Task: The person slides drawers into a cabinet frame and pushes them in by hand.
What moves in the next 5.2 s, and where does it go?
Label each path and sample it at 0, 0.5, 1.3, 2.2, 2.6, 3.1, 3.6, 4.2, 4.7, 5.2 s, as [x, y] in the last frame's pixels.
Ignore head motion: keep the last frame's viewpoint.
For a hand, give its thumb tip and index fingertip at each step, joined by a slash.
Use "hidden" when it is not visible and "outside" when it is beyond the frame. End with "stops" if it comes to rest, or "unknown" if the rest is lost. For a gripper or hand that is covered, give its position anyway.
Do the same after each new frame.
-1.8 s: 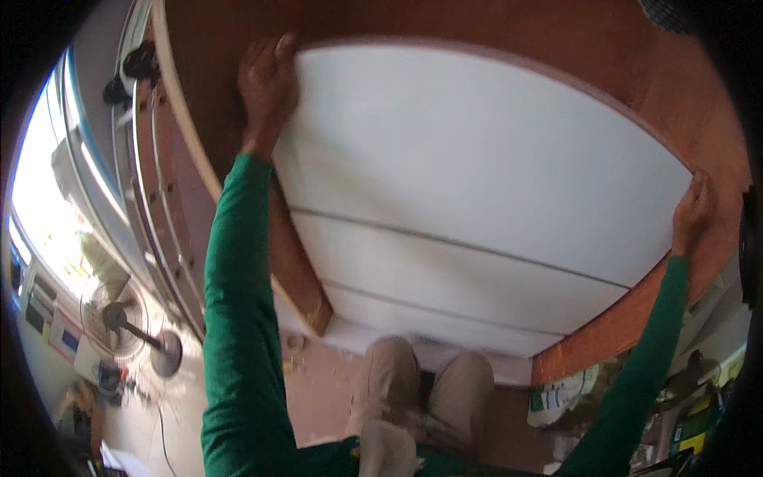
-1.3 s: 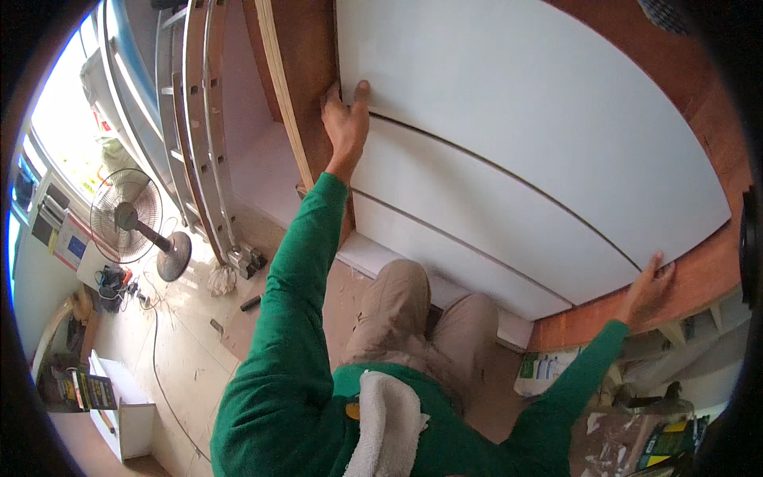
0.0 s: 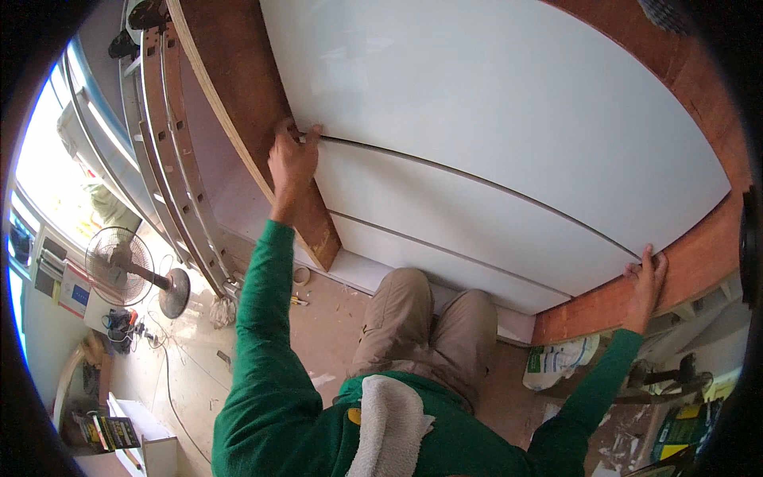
tall white drawer: [507, 89] [506, 92] [511, 87] [503, 84] [492, 90] [478, 82] [452, 92] [487, 94] [475, 119] [580, 133]
left hand: [316, 128]/[294, 127] [323, 146]/[322, 140] [338, 134]/[341, 139] [338, 134]/[342, 140] [342, 139]/[345, 145] [340, 140]/[340, 147] [435, 120]/[400, 72] [420, 108]/[391, 66] [410, 114]/[379, 77] [395, 43]/[360, 5]
right hand: [650, 245]/[652, 248] [650, 243]/[653, 248] [658, 245]/[655, 250] [604, 188]/[640, 177] [582, 174]/[620, 146] [529, 150]/[566, 114] [547, 167]/[591, 129] [531, 157]/[571, 127] [525, 175]/[565, 144] [513, 157]/[554, 121]

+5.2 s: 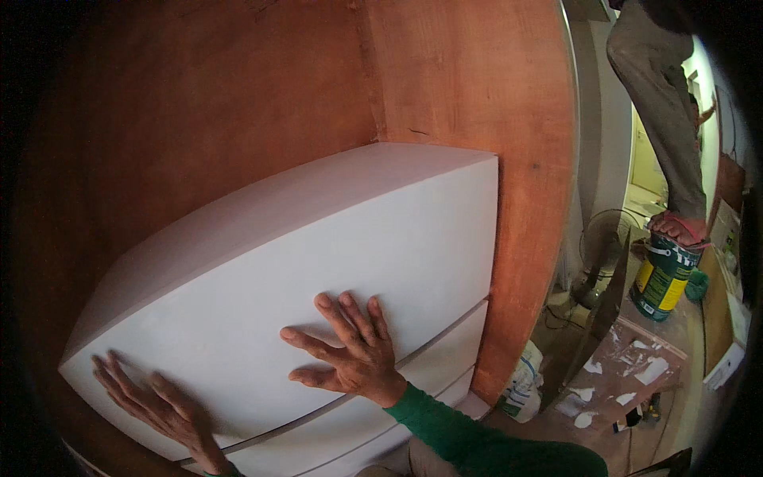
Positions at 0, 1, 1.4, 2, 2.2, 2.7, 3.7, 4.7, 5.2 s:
left hand: [147, 373]/[106, 352] [87, 340]/[83, 329] [87, 341]/[83, 331] [87, 343]/[84, 334] [88, 344]/[86, 334] [86, 345]/[83, 334] [87, 347]/[82, 333] [435, 185]/[433, 173] [427, 190]/[428, 176]

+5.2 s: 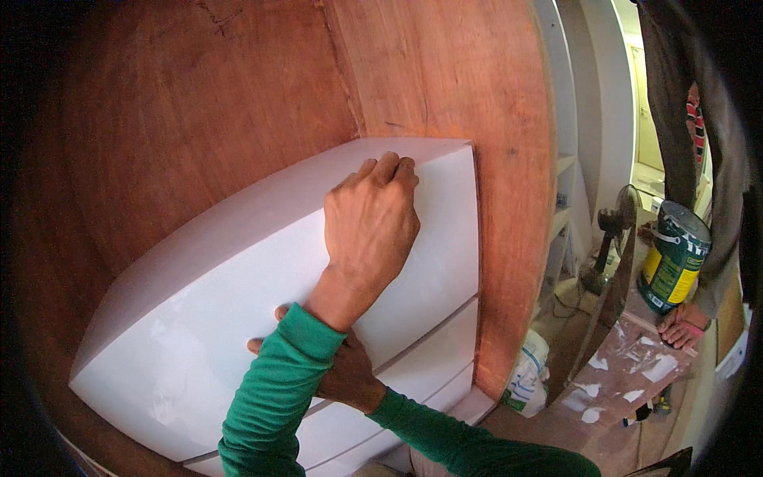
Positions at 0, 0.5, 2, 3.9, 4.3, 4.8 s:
left hand: [406, 186]/[407, 171] [420, 183]/[421, 169] [100, 368]/[105, 370] [302, 471]/[293, 442] [269, 456]/[274, 433] [361, 355]/[337, 325]
right hand: [276, 379]/[255, 341] [283, 377]/[263, 338] [337, 380]/[336, 329] [310, 387]/[298, 344] [304, 382]/[290, 342] [314, 386]/[297, 346]

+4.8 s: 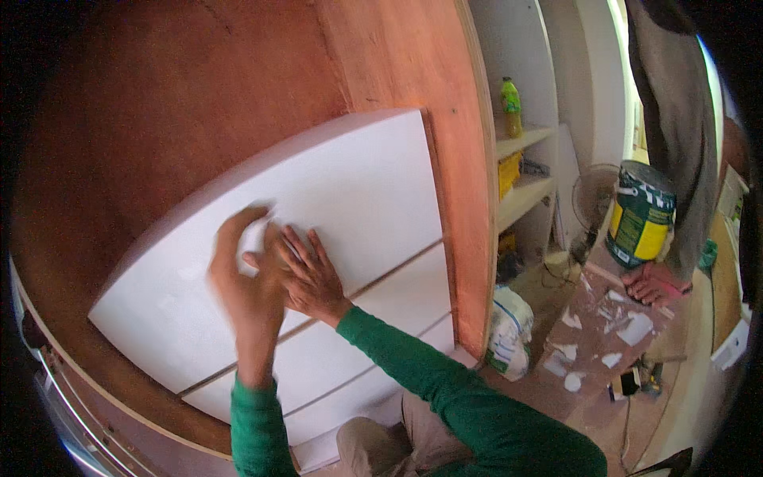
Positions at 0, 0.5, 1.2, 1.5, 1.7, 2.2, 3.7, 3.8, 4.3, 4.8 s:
medium-height white drawer: [322, 352] [322, 352] [322, 352] [322, 352] [322, 352] [322, 352] [322, 352] [322, 352] [334, 340] [342, 354]
left hand: [270, 230]/[259, 211] [357, 135]/[350, 128] [331, 123]/[322, 109] [332, 121]/[316, 112] [345, 124]/[326, 113] [354, 137]/[342, 115] [265, 357]/[258, 344] [269, 357]/[260, 346] [273, 357]/[266, 357] [267, 364]/[265, 358]
right hand: [266, 295]/[253, 257] [270, 298]/[258, 260] [295, 315]/[297, 288] [365, 355]/[367, 345] [370, 371]/[370, 364] [377, 368]/[379, 366] [398, 346]/[401, 332] [390, 318]/[394, 301] [387, 288]/[394, 275] [389, 289]/[393, 279]

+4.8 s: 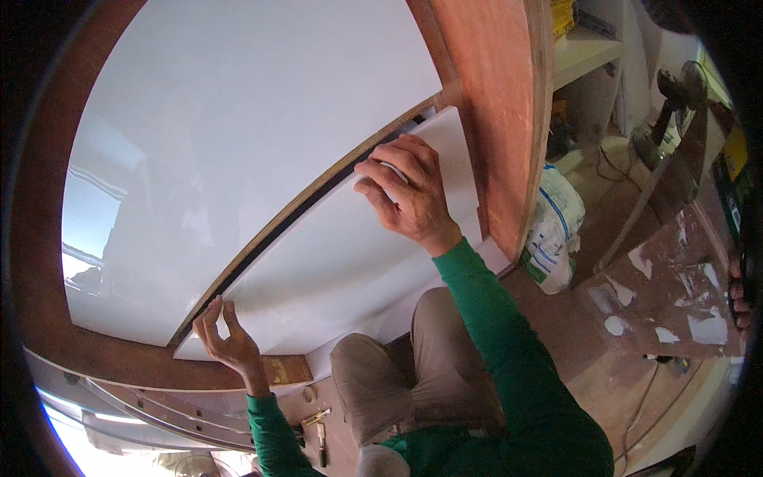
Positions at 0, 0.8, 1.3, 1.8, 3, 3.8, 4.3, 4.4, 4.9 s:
medium-height white drawer: [334, 256] [302, 275] [286, 282] [295, 255] [329, 232] [311, 257] stops
left hand: [226, 304]/[220, 299] [200, 337]/[190, 345] [202, 330]/[188, 341] [228, 333]/[219, 336] [277, 345]/[275, 343] [245, 348]/[235, 346] [258, 355]/[250, 350] [310, 341]/[305, 332] [400, 349]/[399, 337]
right hand: [359, 183]/[361, 168] [439, 149]/[477, 115] [437, 146]/[465, 113] [460, 166]/[483, 142] [453, 224]/[475, 205] [476, 172]/[487, 149] [374, 202]/[364, 169] [298, 243]/[279, 219] [263, 262]/[249, 243]

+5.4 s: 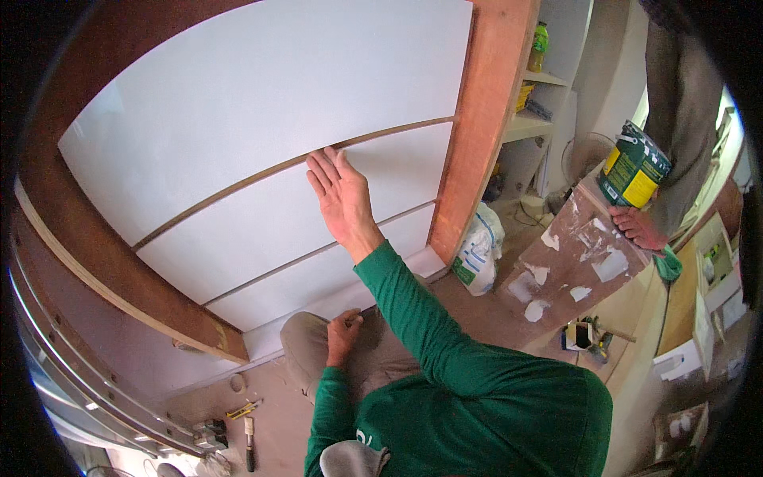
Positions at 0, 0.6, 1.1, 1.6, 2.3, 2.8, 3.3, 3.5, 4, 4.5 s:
tall white drawer: [274, 83] [274, 83] [274, 83] [272, 108] [257, 111] [268, 104] [254, 88] [253, 97] [263, 102] [279, 92]
left hand: [360, 318]/[357, 310] [356, 318]/[352, 311] [179, 244]/[174, 228] [71, 148]/[65, 131] [69, 133]/[70, 123] [72, 133]/[73, 123] [84, 165]/[68, 152] [104, 181]/[88, 160] [123, 166]/[103, 146] [129, 228]/[106, 226]
right hand: [348, 152]/[328, 152] [349, 138]/[319, 150] [453, 16]/outside [449, 14]/[457, 2] [461, 6]/[460, 2] [462, 7]/[464, 3] [443, 18]/outside [435, 54]/[448, 30] [416, 59]/[422, 33] [457, 88]/[477, 71]

